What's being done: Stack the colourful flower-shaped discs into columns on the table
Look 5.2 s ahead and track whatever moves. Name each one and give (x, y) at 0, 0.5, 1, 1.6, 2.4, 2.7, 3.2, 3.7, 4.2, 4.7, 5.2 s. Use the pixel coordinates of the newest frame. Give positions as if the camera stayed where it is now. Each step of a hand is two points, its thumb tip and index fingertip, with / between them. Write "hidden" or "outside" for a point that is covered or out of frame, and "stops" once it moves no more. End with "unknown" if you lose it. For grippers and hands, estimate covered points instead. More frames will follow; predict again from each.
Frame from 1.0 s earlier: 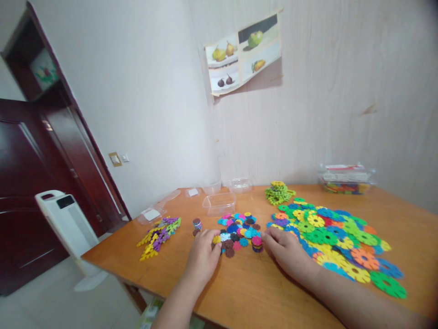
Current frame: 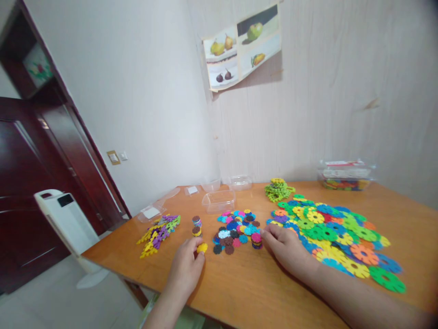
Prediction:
black flower disc: (218, 249) (218, 249) (211, 249) (202, 248) (202, 248) (202, 248) (202, 248) (202, 248) hidden hidden hidden
pale blue flower disc: (222, 234) (222, 234) (222, 234) (222, 234) (224, 234) (215, 236) (198, 239) (201, 245) stops
left hand: (200, 253)/(204, 243) (212, 249)/(213, 245) (209, 244)/(209, 249) (196, 242)/(198, 247) (221, 238)/(227, 236) (218, 234)/(224, 234) (198, 237)/(199, 239) (199, 240)/(200, 243) (204, 244)/(202, 246) (189, 224)/(189, 227) (173, 194)/(179, 196)
right hand: (263, 232)/(271, 245) (263, 233)/(270, 246) (263, 232)/(270, 246) (262, 232)/(271, 245) (263, 233)/(269, 245) (262, 233)/(270, 245) (263, 233)/(271, 246) (262, 233)/(271, 245) (263, 233)/(272, 246) (263, 229)/(272, 243) (237, 196)/(239, 198)

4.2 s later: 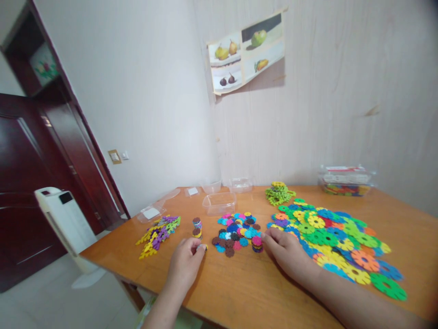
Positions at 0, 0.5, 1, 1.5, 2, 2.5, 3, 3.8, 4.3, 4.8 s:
clear plastic box: (242, 186) (242, 186) (242, 186) (242, 186) (237, 182) (192, 188) (189, 190) (234, 196) (229, 195) (229, 195)
clear plastic lid: hidden hidden hidden hidden hidden (184, 183) (182, 185) (172, 188) (180, 189) (186, 192)
left hand: (203, 246)/(202, 248) (190, 225)/(189, 228) (174, 194)/(179, 197) (179, 195)/(183, 199) (183, 195)/(187, 199) (192, 194)/(182, 186) (184, 192)/(183, 184) (168, 194)/(178, 190) (170, 193)/(182, 187) (175, 193)/(191, 190)
right hand: (263, 236)/(272, 249) (264, 232)/(272, 246) (238, 199)/(240, 201) (228, 193)/(230, 193) (241, 185)/(243, 184) (199, 189)/(202, 194) (200, 186)/(203, 195) (242, 200)/(243, 202) (234, 180)/(234, 181) (204, 201)/(195, 194)

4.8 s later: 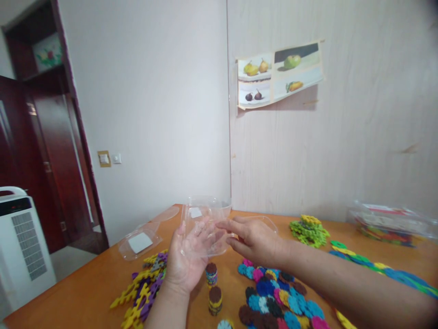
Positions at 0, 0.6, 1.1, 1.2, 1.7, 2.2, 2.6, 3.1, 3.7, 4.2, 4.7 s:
clear plastic lid: (205, 224) (249, 201) (248, 209) (249, 209) (250, 205) (250, 210) (254, 214) (254, 214) hidden hidden hidden
left hand: (188, 223)/(208, 219) (176, 224)/(191, 223) (176, 225)/(188, 228) (176, 226)/(187, 229) (178, 226)/(187, 230) (180, 226)/(188, 231) (182, 224)/(188, 230) (185, 225)/(190, 230) (185, 227)/(187, 230) (190, 228)/(192, 231) unknown
right hand: (231, 241)/(217, 228) (257, 201)/(256, 201) (256, 218)/(257, 221) (256, 217)/(258, 219) (256, 205)/(257, 205) (251, 210)/(252, 206) (259, 198)/(258, 200) (307, 252)/(311, 264) outside outside outside

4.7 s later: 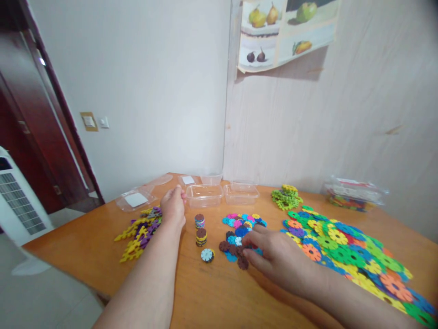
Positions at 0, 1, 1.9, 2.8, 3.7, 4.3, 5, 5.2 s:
dark blue flower disc: hidden hidden hidden hidden (227, 247) (211, 252) (210, 255) (210, 255)
right hand: (248, 252)/(248, 261) (214, 264)/(209, 264) (217, 259)/(213, 258) (219, 254)/(216, 254) (231, 253)/(227, 249) (213, 259)/(209, 258) (231, 253)/(229, 249) (229, 253)/(227, 251)

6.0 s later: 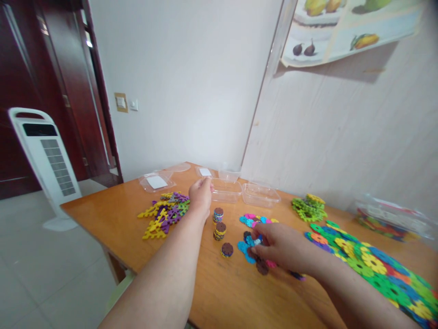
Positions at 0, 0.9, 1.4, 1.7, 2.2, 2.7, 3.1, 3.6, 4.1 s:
brown flower disc: hidden (238, 244) (227, 248) (227, 248) (227, 248) (227, 248) (227, 248) (227, 248) hidden
brown flower disc: hidden hidden hidden hidden hidden hidden (250, 251) (243, 247) (227, 248)
right hand: (259, 251)/(255, 249) (246, 253)/(242, 248) (255, 249)/(250, 247) (265, 262)/(262, 256) (262, 260)/(256, 253) (259, 261)/(255, 255) (258, 261)/(255, 255) (251, 255)/(248, 249) (233, 254)/(232, 246)

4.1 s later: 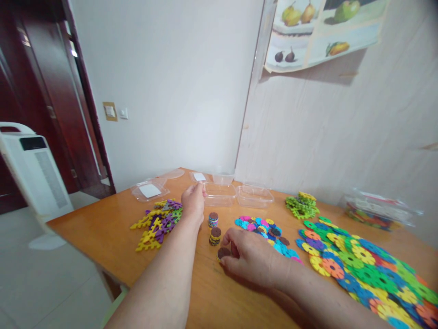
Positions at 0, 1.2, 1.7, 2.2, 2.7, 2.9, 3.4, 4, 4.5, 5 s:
sky blue flower disc: hidden (235, 247) (235, 246) (230, 246) (224, 253) stops
left hand: (202, 181)/(203, 191) (203, 182)/(202, 190) (203, 182)/(202, 190) (203, 181)/(203, 190) (202, 181)/(202, 190) (202, 182)/(203, 191) (206, 186)/(206, 194) (211, 187)/(206, 194) stops
right hand: (229, 259)/(228, 251) (240, 255)/(239, 249) (241, 253)/(239, 247) (233, 253)/(232, 246) (234, 257)/(230, 252) (232, 257)/(230, 253) (252, 233)/(250, 239) (271, 223)/(268, 225) (260, 269)/(261, 261) (257, 257)/(258, 254)

